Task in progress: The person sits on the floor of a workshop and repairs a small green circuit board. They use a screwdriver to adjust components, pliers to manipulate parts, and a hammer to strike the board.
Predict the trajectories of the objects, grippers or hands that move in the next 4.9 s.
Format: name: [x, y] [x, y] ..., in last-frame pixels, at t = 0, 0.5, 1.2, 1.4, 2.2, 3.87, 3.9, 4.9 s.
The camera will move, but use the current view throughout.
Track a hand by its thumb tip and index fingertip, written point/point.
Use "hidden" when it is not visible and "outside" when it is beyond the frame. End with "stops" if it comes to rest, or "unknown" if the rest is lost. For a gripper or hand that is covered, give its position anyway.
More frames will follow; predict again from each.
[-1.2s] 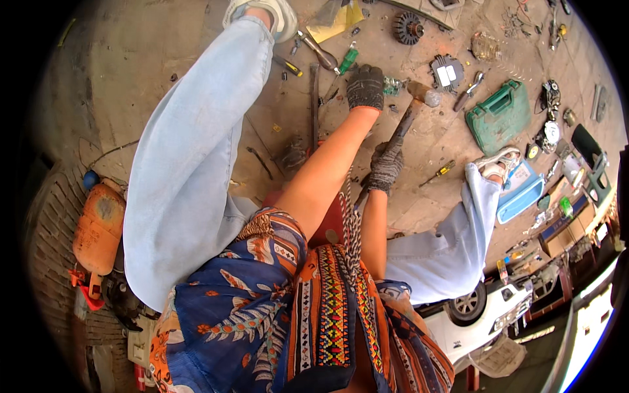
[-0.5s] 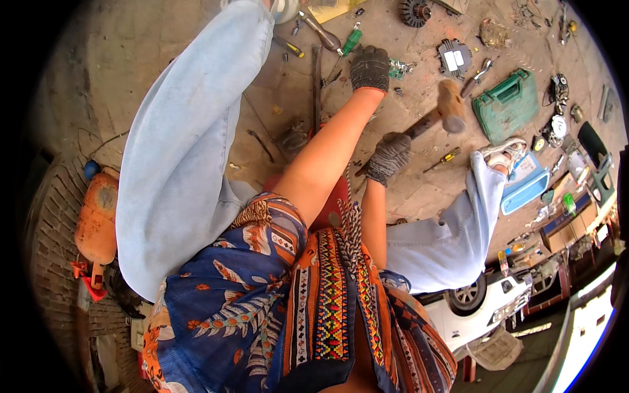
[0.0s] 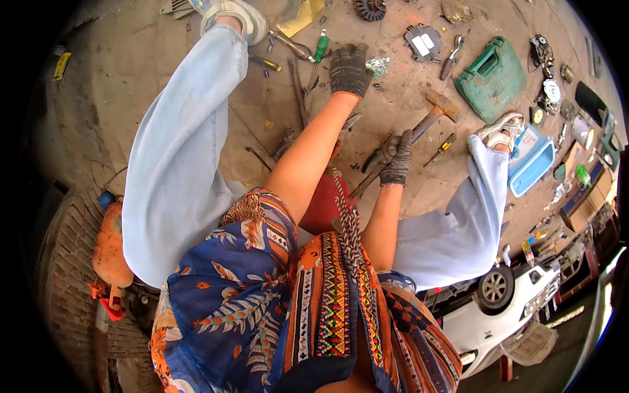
small green circuit board: [376, 67] [362, 48] [403, 103] [402, 135] [406, 163] [420, 187] stops
left hand: [368, 67]/[363, 53] [361, 56]/[348, 38] [411, 126]/[409, 103] [407, 160]/[409, 136] [405, 189]/[410, 157] [414, 210]/[429, 193] [413, 211]/[429, 193] [407, 211]/[421, 180]
right hand: [408, 131]/[396, 141] [381, 116]/[386, 117] [418, 110]/[427, 95] [426, 146]/[431, 130] [437, 170]/[452, 149] [439, 200]/[453, 184] [441, 200]/[453, 182] [442, 197]/[455, 170]

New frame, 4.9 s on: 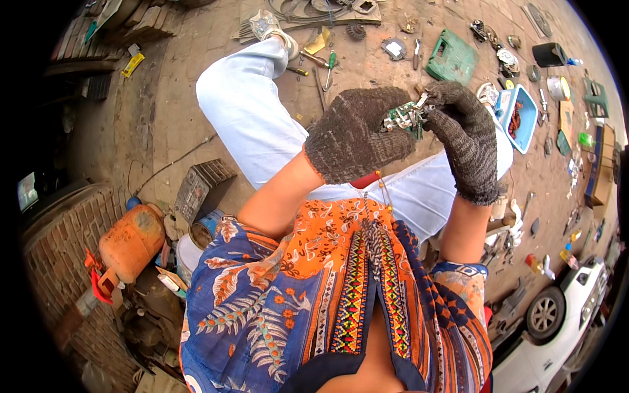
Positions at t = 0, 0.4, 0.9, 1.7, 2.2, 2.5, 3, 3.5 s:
small green circuit board: [406, 117] [405, 117] [401, 114] [401, 105] [396, 98] [397, 99] [365, 78] [339, 108]
left hand: [409, 148]/[408, 114] [411, 144]/[407, 112] [407, 144]/[407, 111] [403, 133]/[400, 106] [400, 121]/[395, 97] [400, 122]/[396, 96] [369, 91]/[363, 74] [341, 114]/[334, 110]
right hand: [429, 117]/[428, 93] [440, 109]/[428, 102] [433, 116]/[430, 98] [429, 111]/[434, 91] [437, 105]/[433, 88] [427, 114]/[430, 92] [421, 91]/[415, 83] [377, 102]/[384, 105]

